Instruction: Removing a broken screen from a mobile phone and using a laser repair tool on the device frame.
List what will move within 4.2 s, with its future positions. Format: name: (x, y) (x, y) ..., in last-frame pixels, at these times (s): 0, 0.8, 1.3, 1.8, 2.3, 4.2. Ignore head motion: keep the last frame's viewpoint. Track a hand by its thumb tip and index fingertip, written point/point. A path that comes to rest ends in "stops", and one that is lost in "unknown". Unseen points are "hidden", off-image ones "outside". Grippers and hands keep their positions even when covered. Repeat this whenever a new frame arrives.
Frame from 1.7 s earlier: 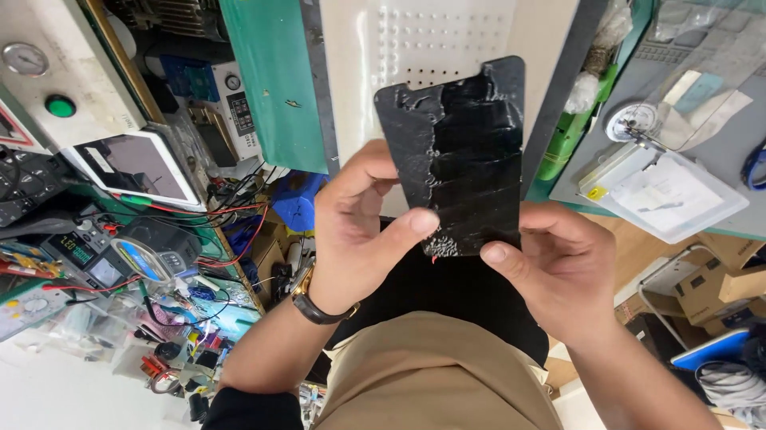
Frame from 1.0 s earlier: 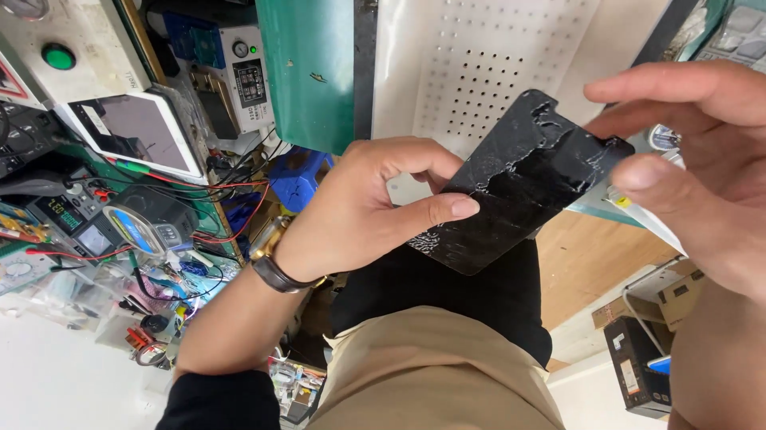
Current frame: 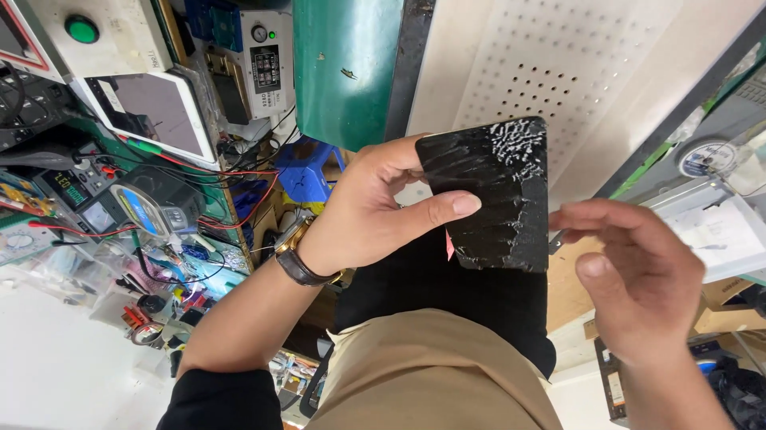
cracked black phone screen: (493, 193) (534, 121) (546, 135) (556, 99) (609, 111) (639, 137)
left hand: (474, 203)/(468, 195) (440, 107)/(452, 88) (465, 159)/(469, 123) (433, 123)/(447, 105) (558, 190)/(571, 121) outside
right hand: (576, 259)/(574, 209) (547, 151)/(555, 175) (552, 173)/(560, 192) (558, 138)/(568, 165) (619, 200)/(626, 183) unknown

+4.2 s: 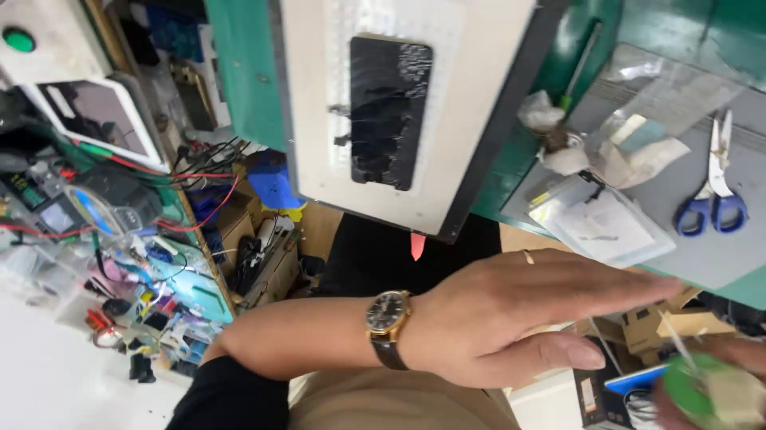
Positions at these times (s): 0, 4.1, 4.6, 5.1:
green rotary tool with metal rod: hidden outside outside (626, 190)
left hand: (586, 336)/(643, 285) (330, 105)/(370, 84) (332, 108)/(368, 86) (367, 120)/(356, 93)

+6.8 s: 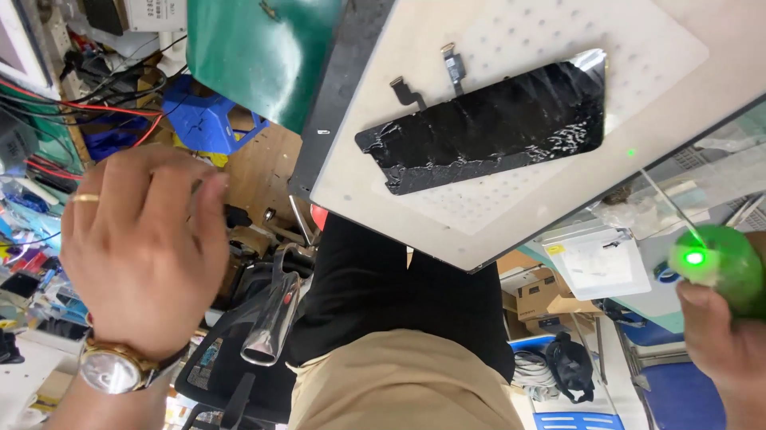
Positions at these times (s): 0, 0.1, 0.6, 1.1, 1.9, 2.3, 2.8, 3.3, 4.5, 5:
green rotary tool with metal rod: (720, 265) (710, 245) (689, 222) (682, 224) (665, 228) (647, 235) (627, 243) (615, 246) (551, 323) (531, 406)
left hand: (229, 181)/(204, 173) (326, 188)/(322, 177) (492, 137)/(572, 123) (494, 136)/(574, 122) (506, 136)/(575, 106) (513, 139)/(585, 106) (507, 140)/(586, 108) (500, 145)/(582, 113) (506, 267)/(535, 226) (455, 426)/(400, 418)
right hand: (689, 287)/(697, 259) (668, 271)/(706, 240) (652, 254)/(712, 209) (643, 254)/(717, 202) (629, 255)/(697, 208) (612, 258)/(679, 217) (594, 261)/(654, 223) (584, 266)/(645, 227) (541, 345)/(564, 309) outside/(557, 378)

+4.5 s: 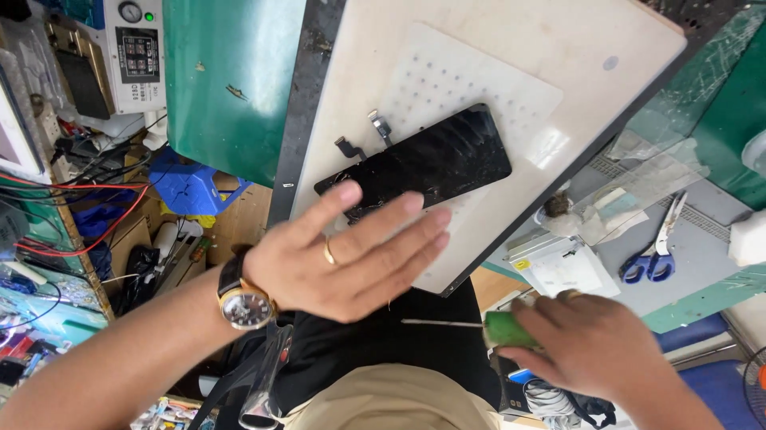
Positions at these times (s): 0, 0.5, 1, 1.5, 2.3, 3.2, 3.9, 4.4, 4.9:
cracked black phone screen: (419, 165) (419, 165) (419, 165) (419, 165) (448, 206) (403, 159) (427, 161) (479, 138) (466, 136)
green rotary tool with metal rod: (512, 330) (496, 406) (662, 341) (541, 316) (571, 307) (561, 239) (572, 258) (586, 259) (587, 217)
left hand: (428, 273)/(447, 238) (416, 426)/(369, 427) (196, 284)/(220, 259) (341, 187)/(346, 119) (420, 216)/(433, 178) (390, 167)/(415, 118) (408, 166)/(364, 171) (435, 154)/(429, 111) (451, 155)/(479, 118)
right hand: (506, 351)/(522, 315) outside/(515, 376) (639, 376)/(664, 302) (526, 336)/(537, 291) (559, 328)/(559, 291) (535, 256)/(571, 245) (544, 275)/(563, 246) (559, 276)/(575, 240) (559, 246)/(601, 219)

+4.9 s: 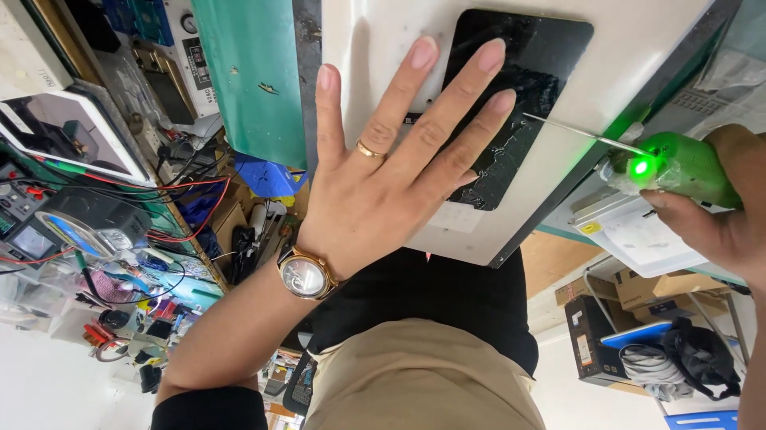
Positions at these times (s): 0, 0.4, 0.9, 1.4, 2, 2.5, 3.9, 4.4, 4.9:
green rotary tool with metal rod: (685, 168) (679, 171) (668, 179) (656, 190) (644, 199) (644, 203) (632, 214) (645, 218) (602, 299)
left hand: (491, 128)/(509, 91) (496, 124)/(511, 91) (487, 117)/(509, 92) (483, 124)/(503, 93) (486, 144)/(503, 94) (483, 145)/(506, 99) (500, 160)/(510, 133) (499, 160)/(510, 133) (490, 321)/(499, 233)
right hand: (644, 206)/(706, 169) (643, 199)/(705, 167) (635, 215)/(686, 161) (626, 225)/(678, 168) (615, 233)/(667, 170) (615, 235)/(668, 178) (602, 246)/(657, 188) (615, 249)/(663, 194) (583, 333)/(608, 268)

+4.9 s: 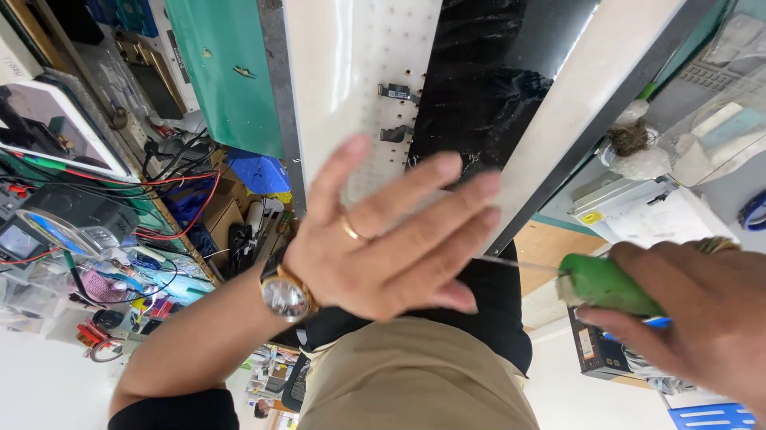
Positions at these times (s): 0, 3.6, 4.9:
green rotary tool with metal rod: (608, 287) (651, 214) (602, 221)
left hand: (486, 310)/(495, 211) (409, 163)/(449, 116) (437, 174)/(452, 103)
right hand: (587, 323)/(614, 254) (618, 239)/(655, 211) (574, 251)/(629, 199)

